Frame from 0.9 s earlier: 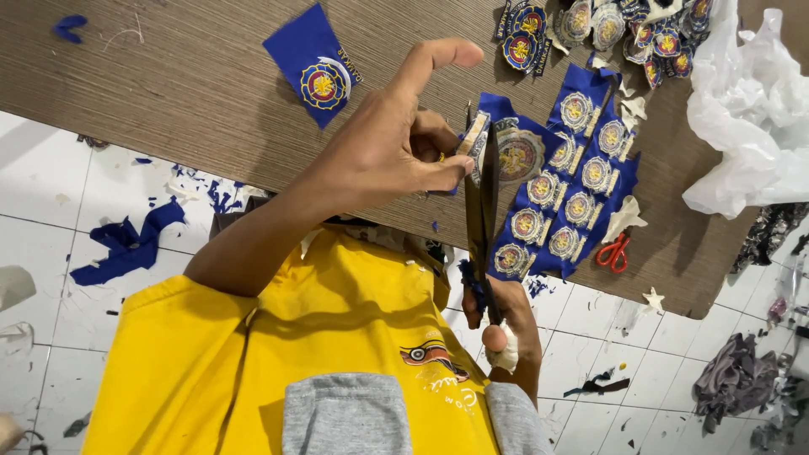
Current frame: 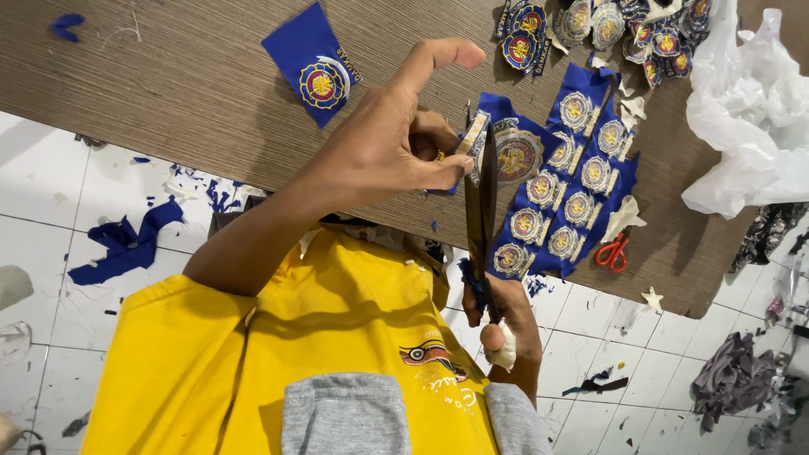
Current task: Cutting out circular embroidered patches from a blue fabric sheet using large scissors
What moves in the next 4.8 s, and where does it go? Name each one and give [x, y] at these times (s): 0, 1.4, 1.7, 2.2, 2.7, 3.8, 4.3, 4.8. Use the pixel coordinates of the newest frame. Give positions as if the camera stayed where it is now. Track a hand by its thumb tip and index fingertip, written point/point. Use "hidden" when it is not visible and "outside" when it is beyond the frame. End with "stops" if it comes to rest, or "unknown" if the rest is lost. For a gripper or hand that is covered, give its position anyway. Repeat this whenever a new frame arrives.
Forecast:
blue fabric piece with large silver round patch: [508, 153] [489, 132] [482, 137] [478, 151] [477, 151] [475, 152] [473, 153] [478, 193]
left hand: [464, 168]/[482, 65] [481, 180]/[470, 111] [485, 176]/[475, 145] [486, 185]/[477, 160] [485, 183]/[482, 159] [480, 189]/[486, 163] [487, 172]/[477, 161] [494, 202]/[487, 193]
right hand: [497, 335]/[468, 311] [491, 326]/[447, 301] [489, 325]/[452, 296] [476, 323]/[452, 295] [489, 328]/[458, 299] [486, 330]/[461, 304] [484, 326]/[463, 293] [494, 335]/[456, 295]

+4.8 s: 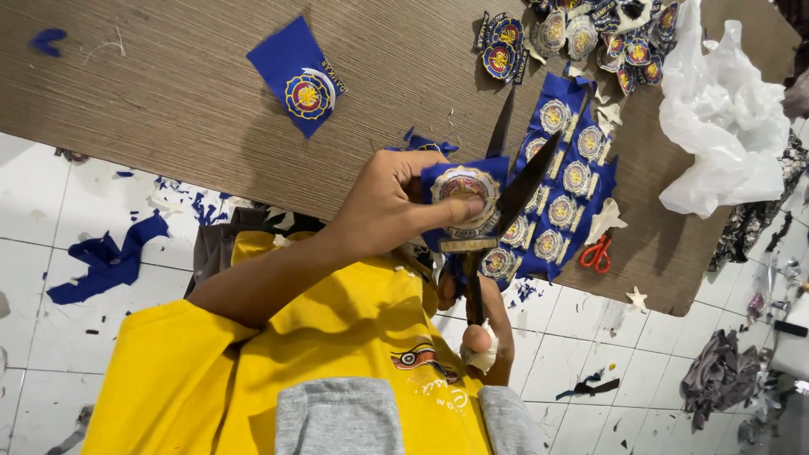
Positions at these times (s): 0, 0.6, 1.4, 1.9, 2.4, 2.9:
right hand: [482, 336]/[445, 299] [480, 333]/[448, 306] [478, 336]/[451, 312] [488, 333]/[450, 294] [482, 337]/[452, 305] [476, 331]/[454, 285]

